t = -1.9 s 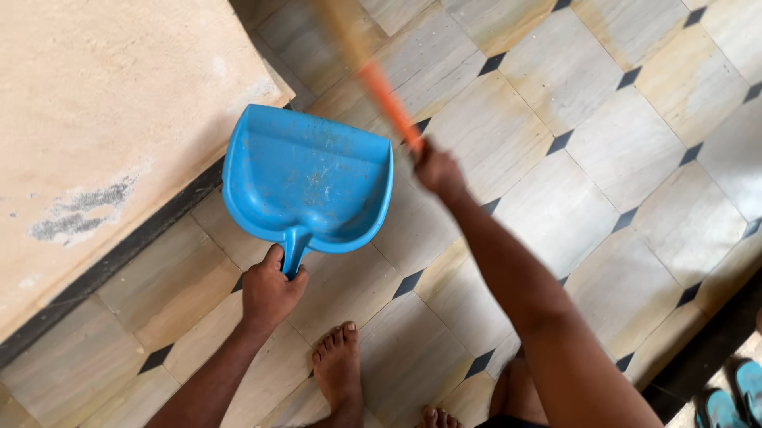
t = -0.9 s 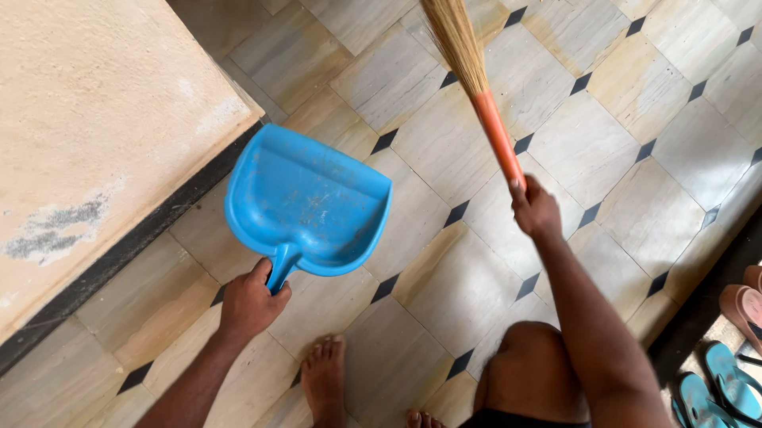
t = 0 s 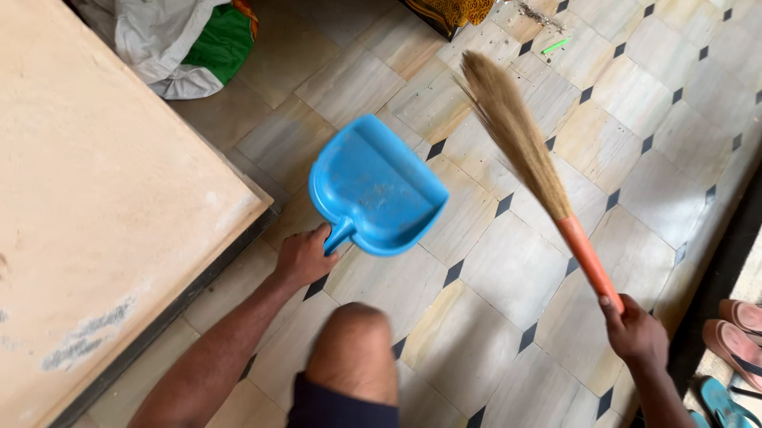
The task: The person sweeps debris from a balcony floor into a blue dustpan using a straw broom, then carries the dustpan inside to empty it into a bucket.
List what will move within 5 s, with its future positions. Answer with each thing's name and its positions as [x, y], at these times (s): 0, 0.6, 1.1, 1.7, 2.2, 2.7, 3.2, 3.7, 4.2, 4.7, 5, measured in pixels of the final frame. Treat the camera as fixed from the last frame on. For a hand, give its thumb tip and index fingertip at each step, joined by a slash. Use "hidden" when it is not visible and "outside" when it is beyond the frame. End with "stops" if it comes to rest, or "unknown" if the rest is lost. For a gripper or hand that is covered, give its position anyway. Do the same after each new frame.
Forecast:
blue plastic dustpan: [375, 190] [391, 110] [339, 102] [357, 104] [346, 92] [311, 87] [310, 86] [283, 79] [275, 71] [298, 138] [328, 159]
straw broom with orange handle: [573, 233] [462, 332] [477, 302] [446, 282] [424, 259] [390, 229] [394, 207] [390, 198] [372, 175] [381, 141] [403, 91]
left hand: [333, 252]/[325, 241] [380, 181]/[368, 176] [355, 164]/[346, 152] [366, 165]/[357, 153] [354, 161]/[344, 151] [333, 160]/[323, 153] [332, 157]/[323, 149] [319, 153]/[309, 148] [307, 157]/[296, 154] [284, 215]/[276, 205] [295, 234]/[290, 222]
right hand: [603, 297]/[615, 304] [521, 352]/[530, 342] [532, 320]/[541, 312] [494, 301]/[509, 301] [476, 270]/[488, 264] [439, 242]/[450, 239] [441, 223]/[455, 222] [436, 228]/[448, 221] [418, 203]/[430, 197] [410, 163]/[425, 167] [417, 128]/[427, 136]

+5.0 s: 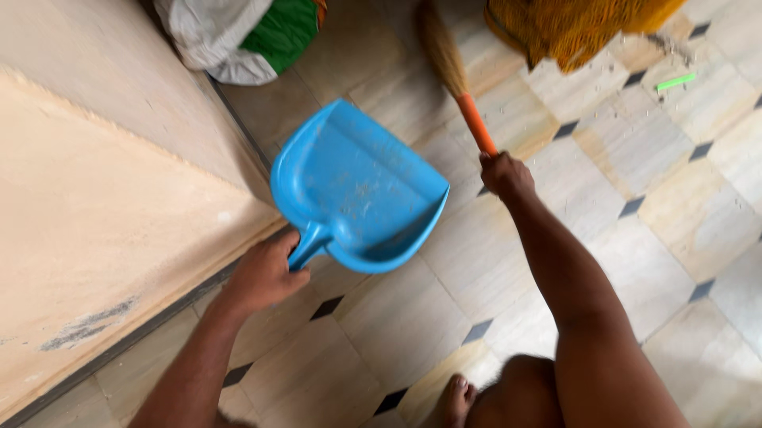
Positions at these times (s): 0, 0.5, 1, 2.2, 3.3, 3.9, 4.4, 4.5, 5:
blue plastic dustpan: [357, 190] [352, 173] [366, 186] [392, 145] [468, 159] [465, 158] [534, 155] [560, 147] [642, 131]
straw broom with orange handle: [469, 112] [462, 101] [439, 92] [500, 133] [586, 175] [558, 71] outside outside [660, 321]
left hand: [303, 271]/[301, 255] [280, 251]/[282, 215] [320, 205]/[323, 204] [341, 163]/[343, 164] [412, 178]/[411, 171] [416, 175]/[414, 170] [469, 183]/[464, 175] [496, 186]/[485, 177] [563, 194]/[570, 172]
right hand: [475, 158]/[486, 166] [474, 156]/[485, 151] [447, 140]/[460, 137] [485, 184]/[487, 193] [584, 242]/[581, 250] [569, 91]/[533, 88] [705, 264]/[715, 275] [748, 335]/outside [645, 395]/[682, 409]

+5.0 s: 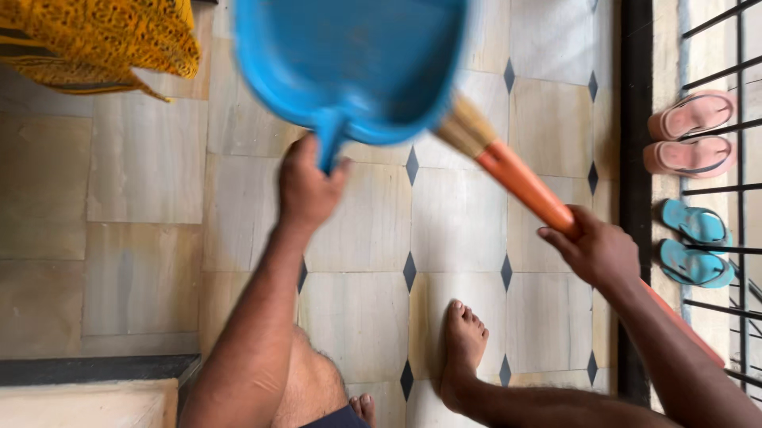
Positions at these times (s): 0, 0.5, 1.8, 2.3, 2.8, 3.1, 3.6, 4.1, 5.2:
blue plastic dustpan: [349, 53] [542, 167] [347, 86] [340, 59] [335, 116] [373, 115] [292, 186] [230, 255] [208, 233]
straw broom with orange handle: [506, 166] [494, 204] [613, 228] [595, 182] [573, 309] [542, 301] [488, 278] [488, 206] [419, 162]
left hand: [350, 162]/[336, 140] [447, 187]/[449, 168] [353, 120]/[337, 130] [353, 115]/[340, 131] [356, 107]/[350, 114] [355, 139]/[338, 152] [294, 269]/[283, 274] [264, 370]/[242, 381] [248, 330]/[231, 340]
right hand: [539, 236]/[566, 215] [555, 252]/[566, 230] [611, 279]/[622, 273] [598, 239]/[607, 236] [601, 354]/[606, 327] [578, 325]/[582, 303] [556, 267]/[552, 251] [520, 213]/[516, 198] [444, 178]/[451, 169]

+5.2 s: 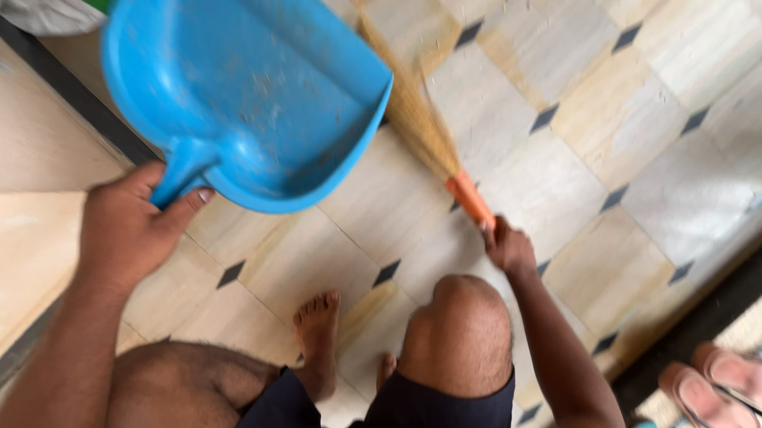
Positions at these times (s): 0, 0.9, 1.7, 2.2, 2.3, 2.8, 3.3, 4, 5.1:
blue plastic dustpan: [244, 95] [252, 99] [294, 89] [327, 95] [321, 93] [408, 86] [451, 97] [455, 50] outside
straw broom with orange handle: [467, 194] [395, 259] [478, 273] [443, 278] [440, 279] [595, 135] [696, 85] [564, 188] [583, 277]
left hand: [209, 191]/[192, 188] [218, 203]/[207, 204] [253, 188]/[241, 188] [276, 193]/[264, 188] [272, 191]/[261, 188] [335, 164]/[315, 163] [393, 147]/[378, 136] [410, 109]/[395, 94] [381, 27]/[364, 38]
right hand: [473, 224]/[486, 222] [442, 262]/[457, 256] [494, 301]/[509, 295] [498, 350]/[504, 335] [497, 362]/[502, 355] [597, 174]/[614, 187] [664, 163]/[702, 154] [585, 248]/[611, 231] [591, 329]/[610, 326]

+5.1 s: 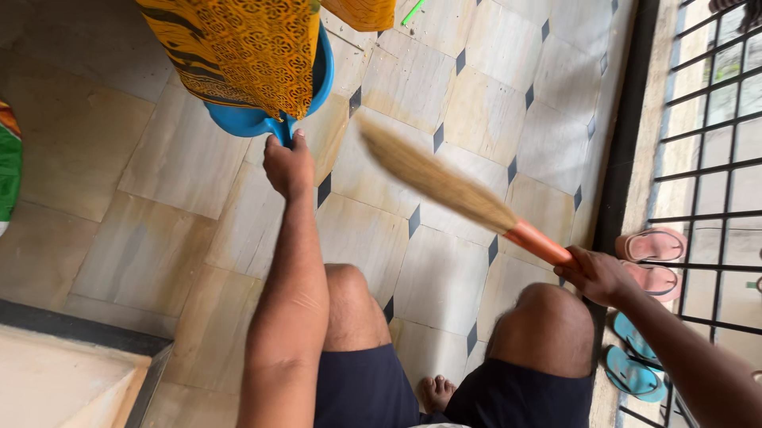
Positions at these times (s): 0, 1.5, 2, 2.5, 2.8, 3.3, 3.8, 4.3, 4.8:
blue plastic dustpan: [272, 95] [248, 139] [208, 136] [214, 133] [211, 136] [210, 128] [202, 127] [291, 95] [255, 121]
straw broom with orange handle: [529, 239] [419, 216] [419, 234] [435, 190] [412, 204] [400, 220] [284, 123] [457, 139] [429, 250]
left hand: [301, 132]/[289, 144] [267, 169]/[264, 179] [244, 152]/[246, 161] [248, 150]/[250, 164] [246, 152]/[247, 164] [245, 150]/[247, 164] [240, 138]/[244, 151] [293, 122]/[290, 133] [271, 155]/[267, 163]
right hand: [553, 272]/[563, 263] [440, 215]/[445, 206] [446, 232]/[446, 218] [454, 199]/[461, 191] [434, 209]/[441, 200] [425, 227]/[425, 213] [294, 138]/[310, 150] [473, 157]/[485, 167] [449, 262]/[457, 247]

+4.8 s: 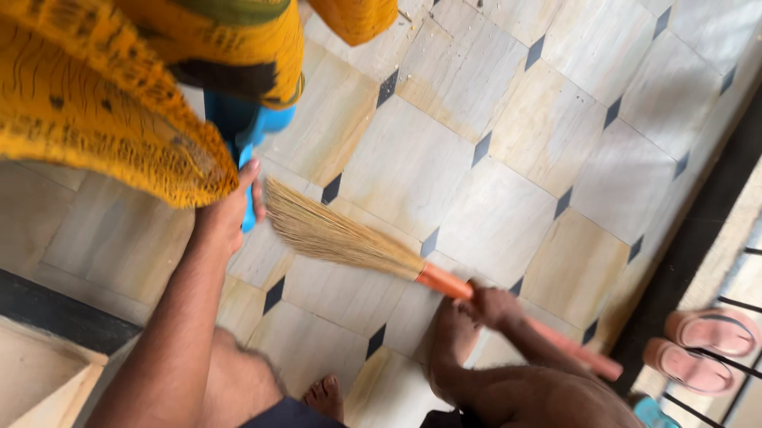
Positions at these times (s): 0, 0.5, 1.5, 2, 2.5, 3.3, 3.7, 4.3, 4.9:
blue plastic dustpan: [244, 113] [270, 111] [317, 109] [433, 122] [383, 130] [401, 101] [399, 97] [428, 59] [450, 67]
straw broom with orange handle: [438, 279] [511, 135] [534, 110] outside outside outside outside outside [648, 150]
left hand: [258, 160]/[253, 168] [264, 169]/[257, 179] [309, 188]/[298, 204] [379, 185]/[345, 177] [343, 173]/[316, 169] [355, 144]/[331, 151] [355, 136]/[327, 147] [380, 105]/[350, 105] [408, 111]/[376, 107]
right hand: [457, 302]/[471, 283] [518, 168]/[544, 172] [545, 138]/[562, 140] outside outside outside outside [761, 222]/[747, 226] [627, 191]/[627, 181]

